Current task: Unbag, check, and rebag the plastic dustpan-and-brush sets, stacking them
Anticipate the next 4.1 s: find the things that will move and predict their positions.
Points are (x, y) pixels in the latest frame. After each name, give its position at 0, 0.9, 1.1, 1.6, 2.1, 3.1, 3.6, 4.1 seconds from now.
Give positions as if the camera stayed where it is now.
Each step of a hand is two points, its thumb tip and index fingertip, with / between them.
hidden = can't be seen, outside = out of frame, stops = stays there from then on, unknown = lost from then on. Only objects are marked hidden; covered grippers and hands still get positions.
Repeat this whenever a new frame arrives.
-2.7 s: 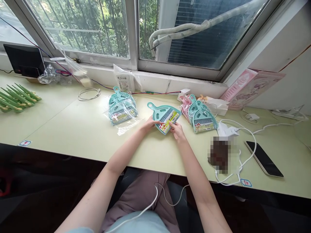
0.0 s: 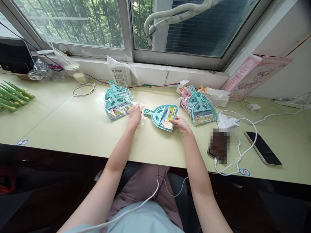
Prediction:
teal dustpan-and-brush set: (164, 117) (162, 112) (167, 107) (172, 104) (173, 102) (146, 120) (145, 121) (161, 106)
yellow printed label card: (170, 118) (167, 115) (171, 112) (175, 110) (177, 109) (156, 122) (154, 124) (166, 113)
clear plastic bag: (136, 111) (151, 104) (156, 100) (163, 96) (167, 94) (136, 122) (137, 121) (159, 101)
left hand: (141, 111)/(139, 108) (157, 109)/(158, 109) (160, 109)/(158, 102) (163, 108)/(164, 106) (160, 109)/(163, 109) (139, 101)/(147, 98) unknown
right hand: (167, 121)/(169, 118) (164, 117)/(166, 115) (167, 114)/(170, 112) (172, 112)/(174, 110) (174, 111)/(175, 109) (155, 125)/(153, 122) (153, 127)/(151, 123) (163, 115)/(165, 113)

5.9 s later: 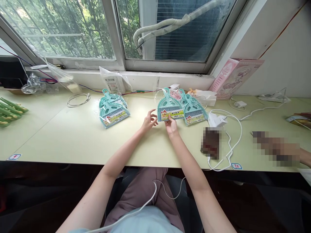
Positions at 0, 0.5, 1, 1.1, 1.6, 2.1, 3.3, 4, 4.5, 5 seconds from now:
teal dustpan-and-brush set: (169, 107) (165, 108) (166, 107) (167, 107) (172, 106) (162, 106) (160, 113) (160, 112) (160, 111) (165, 106)
yellow printed label card: (172, 115) (168, 115) (169, 115) (170, 115) (174, 114) (165, 114) (163, 118) (163, 118) (164, 117) (169, 113)
clear plastic bag: (167, 104) (161, 105) (164, 103) (165, 103) (170, 103) (162, 103) (159, 108) (157, 108) (158, 107) (164, 103)
left hand: (157, 118)/(156, 111) (156, 120)/(147, 105) (153, 116)/(154, 116) (154, 116)/(155, 118) (159, 121)/(157, 126) (157, 117)/(155, 109) (157, 111)/(158, 112) (162, 108)/(164, 108) (164, 107)/(166, 108) (168, 110)/(166, 103)
right hand: (168, 114)/(170, 110) (165, 114)/(167, 110) (166, 115)/(167, 110) (167, 115)/(168, 110) (171, 114)/(173, 110) (162, 115)/(163, 112) (162, 115)/(162, 116) (162, 114)/(162, 116) (163, 113)/(164, 116) (168, 112)/(167, 110)

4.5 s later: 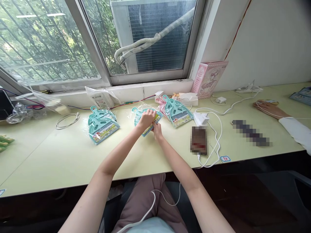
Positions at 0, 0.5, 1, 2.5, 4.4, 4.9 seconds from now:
teal dustpan-and-brush set: (147, 119) (151, 113) (153, 112) (157, 113) (142, 119) (156, 112)
yellow printed label card: (152, 124) (155, 120) (157, 119) (159, 120) (146, 125) (158, 119)
clear plastic bag: (144, 116) (149, 112) (152, 110) (155, 111) (143, 118) (156, 112)
left hand: (150, 115)/(153, 115) (153, 117)/(149, 111) (146, 124)/(146, 131) (147, 127)/(147, 131) unknown
right hand: (150, 121)/(151, 123) (154, 118)/(153, 117) (160, 116)/(158, 114) (162, 117)/(160, 115) (148, 121)/(148, 119) (161, 117)/(160, 115)

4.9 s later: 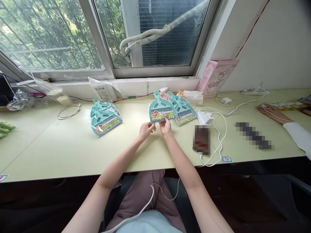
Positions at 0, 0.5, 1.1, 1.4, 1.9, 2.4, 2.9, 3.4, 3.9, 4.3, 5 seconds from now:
teal dustpan-and-brush set: (160, 109) (162, 108) (151, 114) (152, 112) (153, 113) (154, 114) (146, 115) (139, 115) (141, 118) (141, 118) (144, 117)
yellow printed label card: (162, 116) (164, 116) (155, 119) (155, 118) (156, 120) (157, 121) (149, 120) (140, 120) (142, 122) (142, 123) (146, 123)
clear plastic bag: (160, 109) (162, 109) (152, 115) (152, 113) (153, 115) (154, 115) (146, 117) (139, 118) (141, 120) (141, 119) (144, 118)
left hand: (155, 124)/(155, 130) (153, 124)/(154, 129) (150, 122)/(148, 117) (150, 122)/(147, 117) (151, 122)/(148, 118) (151, 123)/(148, 119) (144, 122)/(141, 117) (134, 122)/(135, 119) (135, 123)/(135, 120) (136, 123)/(136, 120) (140, 124)/(140, 121)
right hand: (165, 114)/(164, 111) (166, 114)/(166, 111) (156, 117)/(156, 115) (156, 117)/(157, 115) (159, 118)/(157, 116) (161, 118)/(158, 115) (159, 119)/(157, 117) (156, 121)/(154, 110) (153, 123)/(149, 121) (152, 121)/(149, 120) (155, 120)/(153, 119)

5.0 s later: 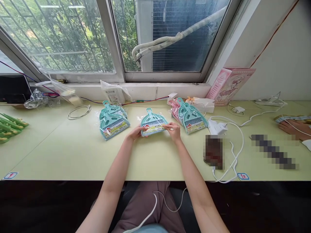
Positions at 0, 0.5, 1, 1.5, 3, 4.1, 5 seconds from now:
teal dustpan-and-brush set: (153, 122) (154, 122) (155, 122) (156, 121) (165, 123) (162, 119) (166, 121)
yellow printed label card: (154, 128) (156, 129) (157, 128) (157, 128) (167, 130) (165, 126) (168, 126)
clear plastic bag: (153, 123) (155, 123) (155, 122) (156, 122) (165, 123) (162, 120) (166, 122)
left hand: (148, 129)/(148, 125) (150, 129)/(150, 124) (151, 130)/(151, 125) (151, 129)/(152, 125) (162, 131)/(160, 125) (160, 128)/(157, 123) (163, 129)/(154, 120)
right hand: (163, 126)/(162, 125) (165, 124)/(165, 126) (166, 123)/(167, 124) (166, 124)/(168, 121) (171, 123)/(172, 125) (160, 127)/(164, 125) (165, 125)/(169, 125)

